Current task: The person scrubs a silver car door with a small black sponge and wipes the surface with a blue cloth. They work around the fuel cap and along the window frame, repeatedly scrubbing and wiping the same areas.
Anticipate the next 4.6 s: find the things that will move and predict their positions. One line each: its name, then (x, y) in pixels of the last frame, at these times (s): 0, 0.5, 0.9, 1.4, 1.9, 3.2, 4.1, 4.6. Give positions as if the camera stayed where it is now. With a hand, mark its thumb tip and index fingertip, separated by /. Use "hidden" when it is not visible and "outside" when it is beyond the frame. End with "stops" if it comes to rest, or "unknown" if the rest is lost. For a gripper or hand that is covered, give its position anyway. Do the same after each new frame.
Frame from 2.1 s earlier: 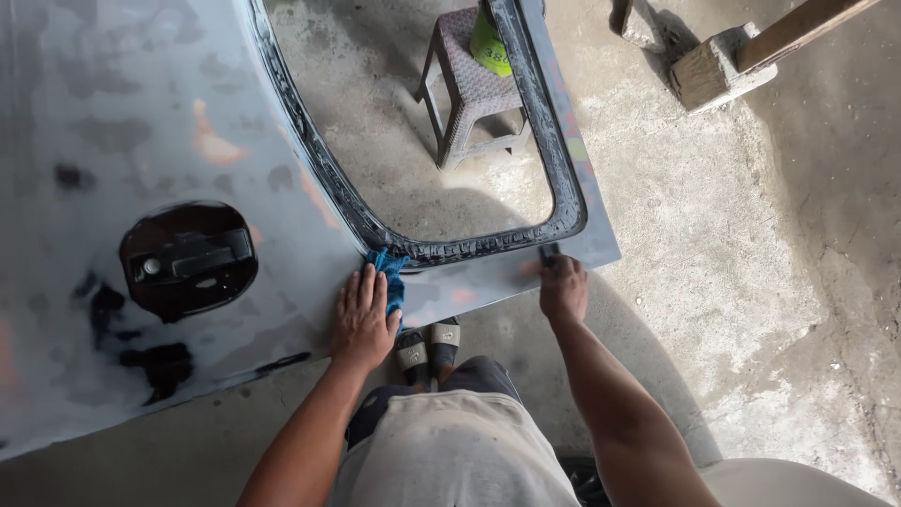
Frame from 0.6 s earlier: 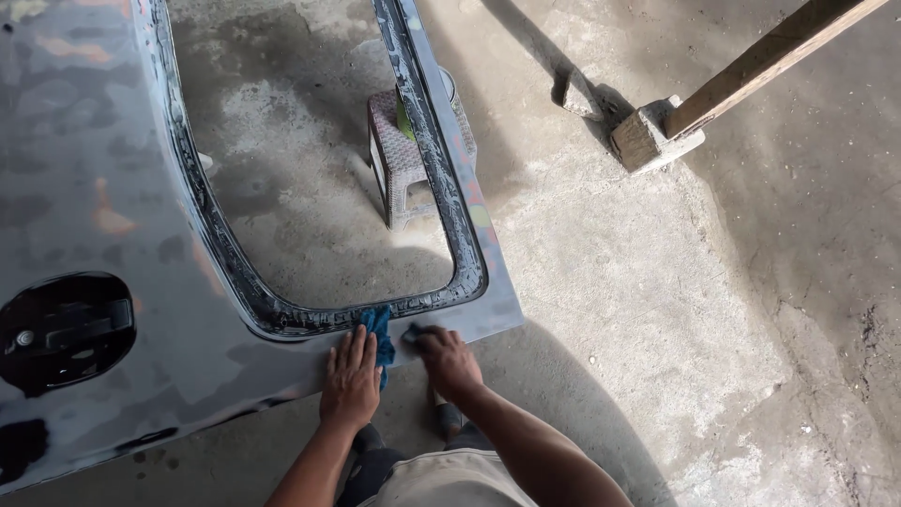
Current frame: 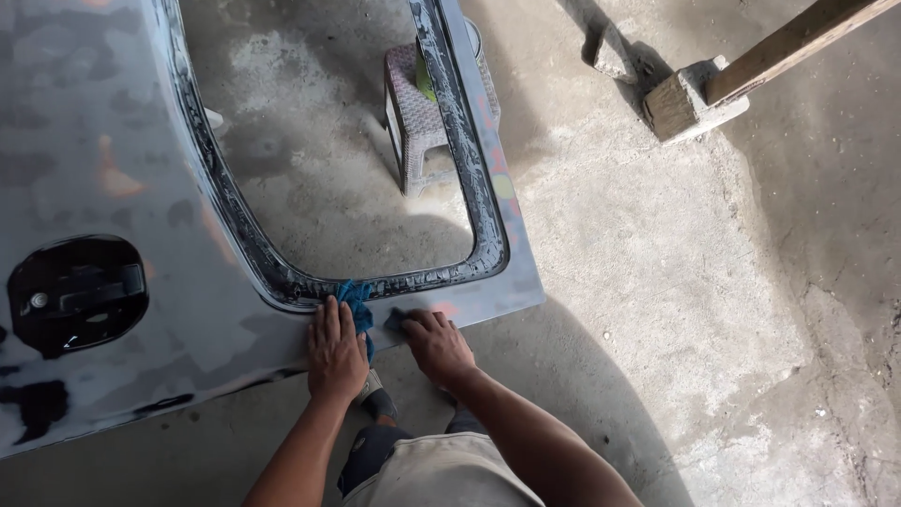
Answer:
blue cloth: (356, 307) (356, 305) (356, 304) (357, 302) (352, 300) (378, 283) (483, 261) (230, 320)
small black sponge: (398, 321) (415, 308) (517, 274) (506, 271) (488, 285) (452, 279) (527, 257) (408, 287)
left hand: (361, 334)/(341, 301) (362, 331)/(341, 299) (362, 332)/(341, 300) (363, 328)/(341, 297) (360, 328)/(338, 296) (397, 312)/(377, 279) (491, 295)/(492, 265) (265, 338)/(230, 317)
right hand: (410, 342)/(404, 322) (431, 329)/(424, 307) (512, 290)/(520, 280) (502, 286)/(503, 281) (483, 291)/(483, 278) (460, 293)/(456, 278) (526, 273)/(531, 258) (414, 310)/(411, 290)

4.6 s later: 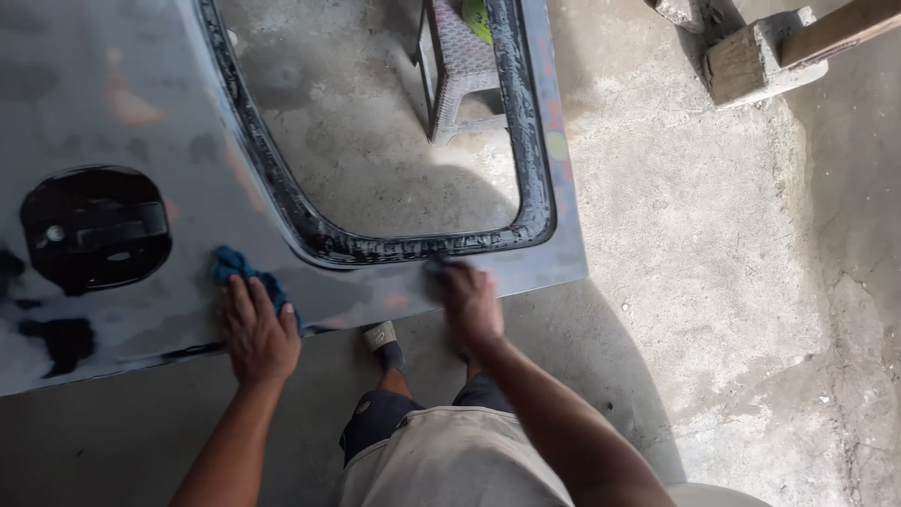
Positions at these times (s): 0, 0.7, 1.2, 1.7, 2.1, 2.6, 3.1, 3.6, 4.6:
blue cloth: (251, 282) (276, 275) (271, 273) (271, 274) (269, 270) (274, 274) (351, 266) (410, 259) (295, 257)
small black sponge: (439, 268) (345, 290) (356, 282) (422, 272) (484, 253) (492, 275) (514, 266) (563, 244) (577, 244)
left hand: (286, 304)/(251, 277) (300, 318)/(278, 279) (297, 319)/(276, 280) (296, 319)/(275, 280) (295, 318)/(274, 280) (299, 320)/(277, 281) (367, 316)/(350, 274) (436, 302)/(422, 260) (310, 293)/(283, 258)
right hand: (443, 293)/(442, 271) (370, 305)/(364, 286) (379, 303)/(367, 284) (419, 270)/(438, 261) (474, 267)/(486, 256) (486, 274)/(484, 276) (514, 268)/(513, 261) (562, 264)/(562, 247) (571, 263)/(581, 249)

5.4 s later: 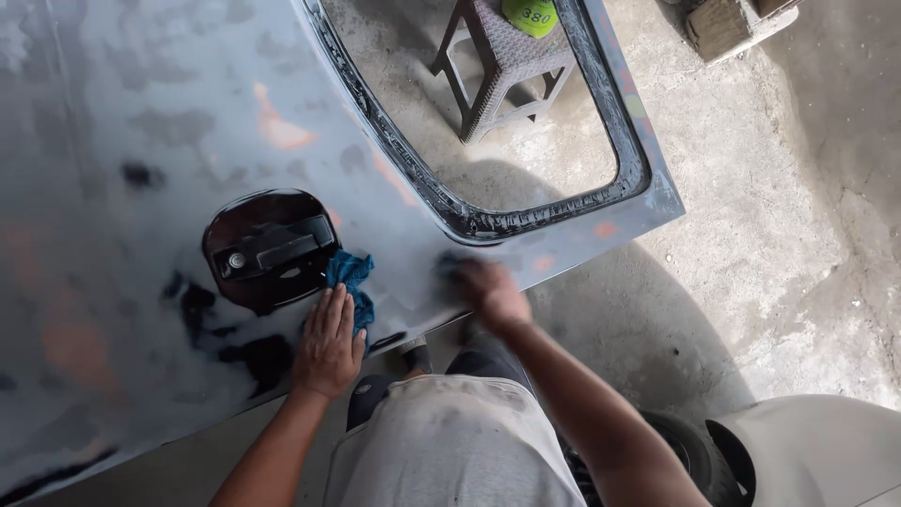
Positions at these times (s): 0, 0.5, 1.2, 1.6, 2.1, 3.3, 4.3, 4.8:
blue cloth: (352, 284) (352, 284) (352, 283) (351, 284) (347, 285) (409, 254) (556, 224) (284, 325)
small black sponge: (449, 268) (406, 298) (532, 240) (433, 291) (425, 300) (584, 225) (585, 213) (612, 214)
left hand: (364, 331)/(349, 294) (365, 330)/(350, 292) (365, 329)/(350, 291) (363, 328)/(349, 290) (365, 330)/(353, 290) (451, 292)/(430, 256) (562, 269)/(568, 237) (325, 343)/(289, 322)
right hand: (467, 290)/(462, 267) (427, 315)/(420, 293) (530, 256)/(537, 244) (456, 312)/(444, 289) (451, 319)/(432, 301) (583, 232)/(587, 210) (587, 230)/(589, 212) (609, 230)/(616, 216)

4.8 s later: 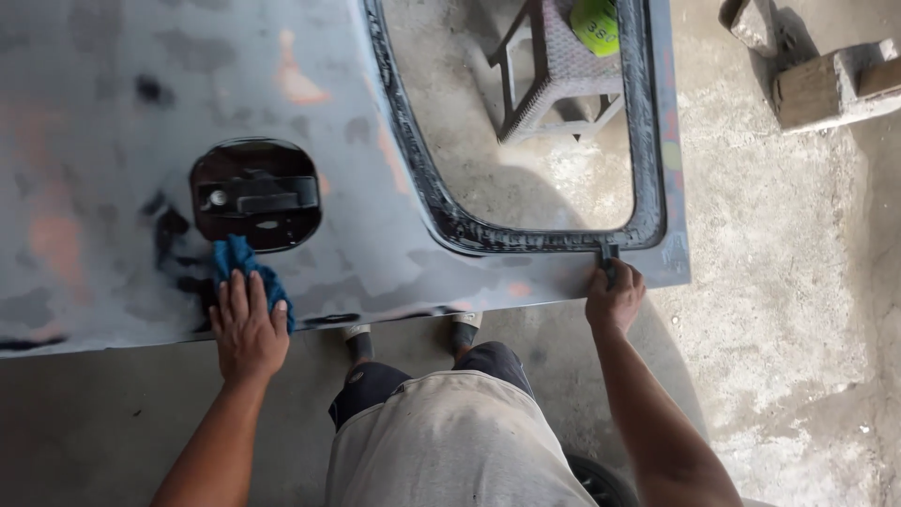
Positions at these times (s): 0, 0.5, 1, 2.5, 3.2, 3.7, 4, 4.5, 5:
blue cloth: (246, 275) (236, 281) (169, 265) (168, 264) (297, 255) (356, 243) (407, 236) (209, 282) (110, 272)
small black sponge: (608, 258) (375, 262) (424, 251) (438, 269) (469, 254) (492, 247) (477, 255) (344, 272) (357, 242)
left hand: (282, 304)/(253, 273) (251, 328)/(244, 288) (191, 311)/(177, 272) (195, 313)/(179, 274) (320, 305)/(313, 265) (374, 297)/(370, 257) (404, 285)/(412, 250) (235, 321)/(218, 287) (140, 309)/(121, 275)
right hand: (600, 274)/(612, 261) (378, 286)/(385, 262) (415, 270)/(431, 259) (433, 281)/(432, 282) (476, 274)/(487, 261) (491, 264)/(494, 248) (482, 277)/(478, 262) (367, 302)/(347, 281) (357, 267)/(358, 247)

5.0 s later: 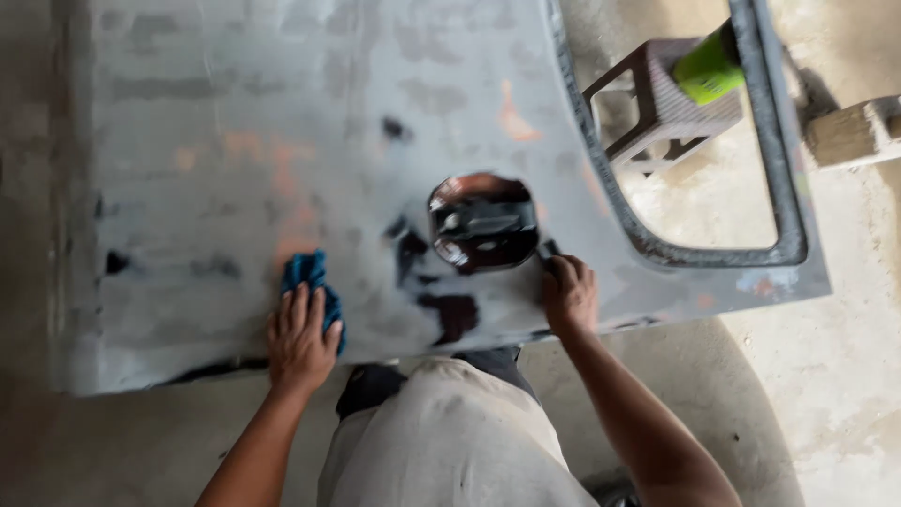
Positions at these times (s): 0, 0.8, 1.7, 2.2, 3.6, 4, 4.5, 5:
blue cloth: (310, 287) (293, 286) (288, 286) (289, 287) (389, 270) (552, 279) (334, 267) (334, 265)
small black sponge: (549, 253) (391, 318) (492, 282) (419, 304) (563, 235) (639, 252) (556, 246) (517, 272)
left hand: (337, 323)/(317, 290) (313, 330)/(299, 292) (310, 330)/(296, 294) (311, 332)/(296, 295) (420, 316)/(406, 278) (552, 334)/(565, 301) (372, 298)/(350, 271) (371, 297)/(346, 271)
right hand: (549, 277)/(551, 258) (423, 329)/(404, 312) (480, 304)/(499, 274) (432, 328)/(429, 302) (563, 255)/(572, 238) (632, 265)/(644, 252) (564, 266)/(566, 251) (538, 289)/(525, 272)

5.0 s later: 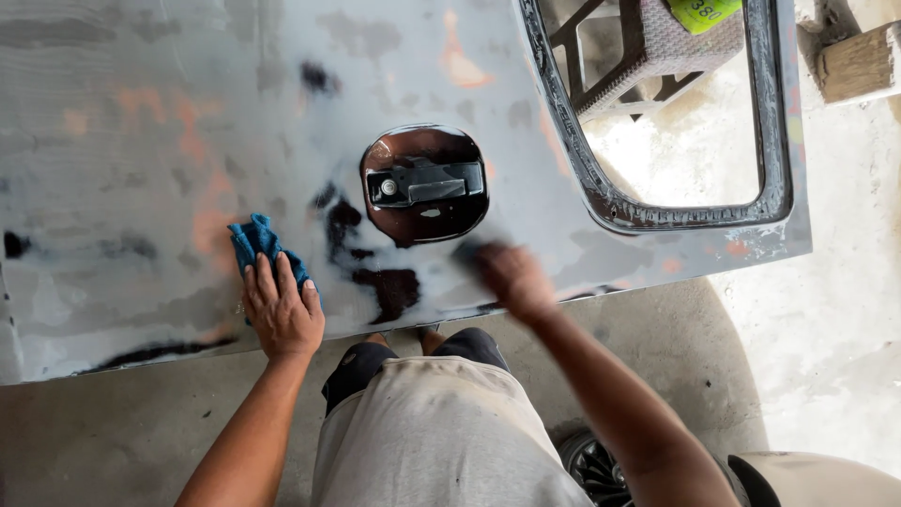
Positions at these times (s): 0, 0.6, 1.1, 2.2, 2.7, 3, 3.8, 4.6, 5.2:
blue cloth: (263, 248) (262, 245) (265, 249) (331, 245) (249, 261) (220, 264) (237, 229) (268, 56) (183, 84)
small black sponge: (469, 256) (530, 210) (473, 253) (465, 256) (334, 273) (312, 271) (356, 139) (374, 105) (338, 81)
left hand: (307, 282)/(279, 255) (307, 279)/(279, 253) (315, 281)/(287, 253) (359, 290)/(340, 251) (285, 295)/(262, 259) (258, 298)/(232, 264) (285, 267)/(258, 233) (322, 104)/(296, 64) (240, 112)/(194, 81)
right hand: (490, 275)/(478, 256) (535, 228)/(536, 216) (480, 264)/(475, 247) (466, 270)/(469, 247) (361, 288)/(349, 265) (332, 292)/(325, 271) (363, 172)/(359, 147) (410, 135)/(403, 108) (359, 100)/(344, 79)

